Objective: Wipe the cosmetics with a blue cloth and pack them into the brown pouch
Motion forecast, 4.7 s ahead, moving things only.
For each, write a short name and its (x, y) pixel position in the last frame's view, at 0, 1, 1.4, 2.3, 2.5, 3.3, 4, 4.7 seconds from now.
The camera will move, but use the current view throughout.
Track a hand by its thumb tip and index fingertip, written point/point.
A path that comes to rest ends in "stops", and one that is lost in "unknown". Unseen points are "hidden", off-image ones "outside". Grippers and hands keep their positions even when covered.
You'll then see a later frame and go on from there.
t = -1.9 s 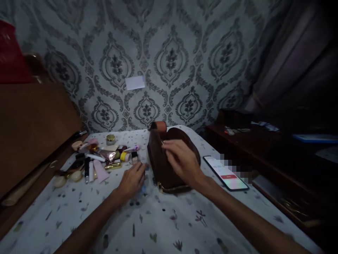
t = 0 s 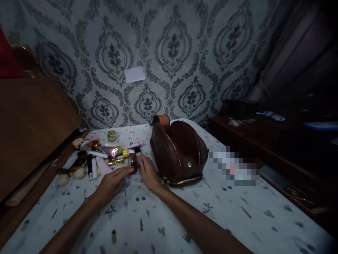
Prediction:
blue cloth: hidden (128, 178) (125, 182) (126, 190) (124, 188) (135, 179) (129, 191) (127, 192)
dark brown bottle with white cap: (134, 163) (135, 176) (136, 184) (137, 187) (137, 186) (140, 173) (141, 179) (139, 183)
left hand: (123, 176)/(133, 169) (124, 174)/(131, 164) (123, 172)/(125, 164) (129, 174)/(128, 180) (126, 169)/(125, 178) (141, 187)/(136, 163) (132, 191)/(133, 191) (130, 185)/(131, 186)
right hand: (142, 163)/(137, 156) (133, 178)/(131, 166) (131, 192)/(130, 174) (131, 192)/(129, 184) (132, 191)/(129, 180) (139, 169)/(136, 167) (143, 164)/(141, 162) (140, 167)/(138, 164)

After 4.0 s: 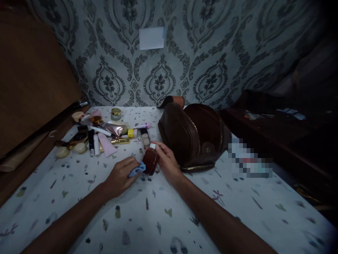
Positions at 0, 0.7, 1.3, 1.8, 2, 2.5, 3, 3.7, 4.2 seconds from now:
blue cloth: (137, 170) (135, 171) (139, 176) (137, 171) (142, 167) (128, 173) (143, 165) (145, 168) (127, 175)
dark brown bottle with white cap: (151, 159) (149, 163) (149, 162) (145, 164) (149, 159) (144, 160) (150, 157) (150, 154) (142, 158)
left hand: (141, 170)/(142, 171) (139, 164)/(139, 166) (133, 180)/(145, 178) (135, 172)/(143, 167) (141, 169)/(150, 164) (128, 172)/(134, 169) (139, 167)/(150, 160) (136, 170)/(151, 163) (124, 173)/(132, 167)
right hand: (156, 144)/(151, 142) (153, 146)/(149, 144) (150, 150)/(148, 146) (149, 154)/(145, 147) (148, 154)/(147, 150) (148, 151)/(148, 151) (149, 151)/(148, 152) (150, 151)/(147, 146) (148, 152)/(145, 145)

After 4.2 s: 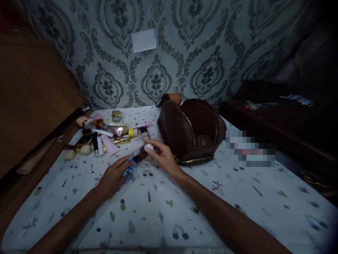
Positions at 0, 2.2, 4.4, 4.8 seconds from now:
blue cloth: (129, 171) hidden (135, 129) (135, 129)
dark brown bottle with white cap: (141, 154) (148, 130) hidden (178, 118)
right hand: (146, 149)/(144, 142) (168, 136)/(165, 126) (180, 110)/(181, 106) (182, 110)/(182, 107)

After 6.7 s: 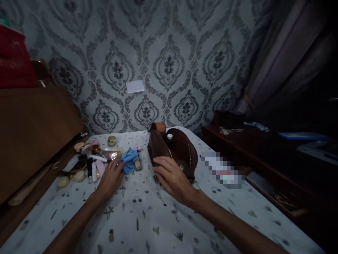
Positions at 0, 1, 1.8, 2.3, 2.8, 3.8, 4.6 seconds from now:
blue cloth: (129, 160) (119, 170) (117, 184) (123, 187) (119, 184) (124, 171) (131, 183)
beige foundation bottle with black cap: (137, 164) (131, 169) (124, 185) (126, 186) (126, 186) (128, 185) hidden
left hand: (123, 171)/(127, 163) (114, 165)/(116, 164) (115, 164)/(119, 173) (125, 172)/(124, 171) (115, 165)/(121, 170) (126, 177)/(124, 162) (131, 193)/(137, 180)
right hand: (157, 172)/(152, 172) (133, 171)/(132, 166) (125, 189)/(123, 180) (125, 184)/(124, 184) (126, 183)/(125, 182) (129, 182)/(129, 176) unknown

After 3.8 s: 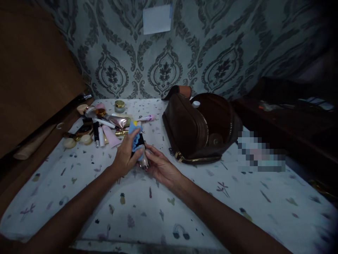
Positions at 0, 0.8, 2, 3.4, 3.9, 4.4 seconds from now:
blue cloth: (136, 139) (148, 152) (149, 143) (164, 158) (154, 142) (143, 143)
beige foundation bottle with black cap: (142, 155) hidden (155, 157) (156, 145) (160, 156) (155, 164)
left hand: (141, 146)/(138, 128) (144, 163)/(153, 151) (149, 155)/(157, 143) (158, 168)/(168, 165) (153, 158)/(162, 147) (146, 155)/(150, 144)

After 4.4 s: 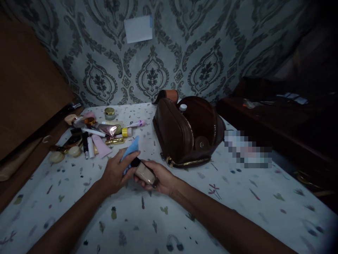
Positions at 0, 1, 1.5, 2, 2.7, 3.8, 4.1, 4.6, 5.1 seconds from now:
blue cloth: (130, 152) (121, 173) hidden hidden (142, 178) (140, 173) (140, 185) (157, 160) (178, 132)
beige foundation bottle with black cap: (144, 173) (134, 182) (139, 168) (144, 156) (154, 155) (158, 163) (164, 162) (192, 146) (245, 106)
left hand: (134, 164)/(138, 153) (124, 150)/(125, 166) unknown
right hand: (139, 158)/(135, 171) (135, 189)/(130, 182) unknown

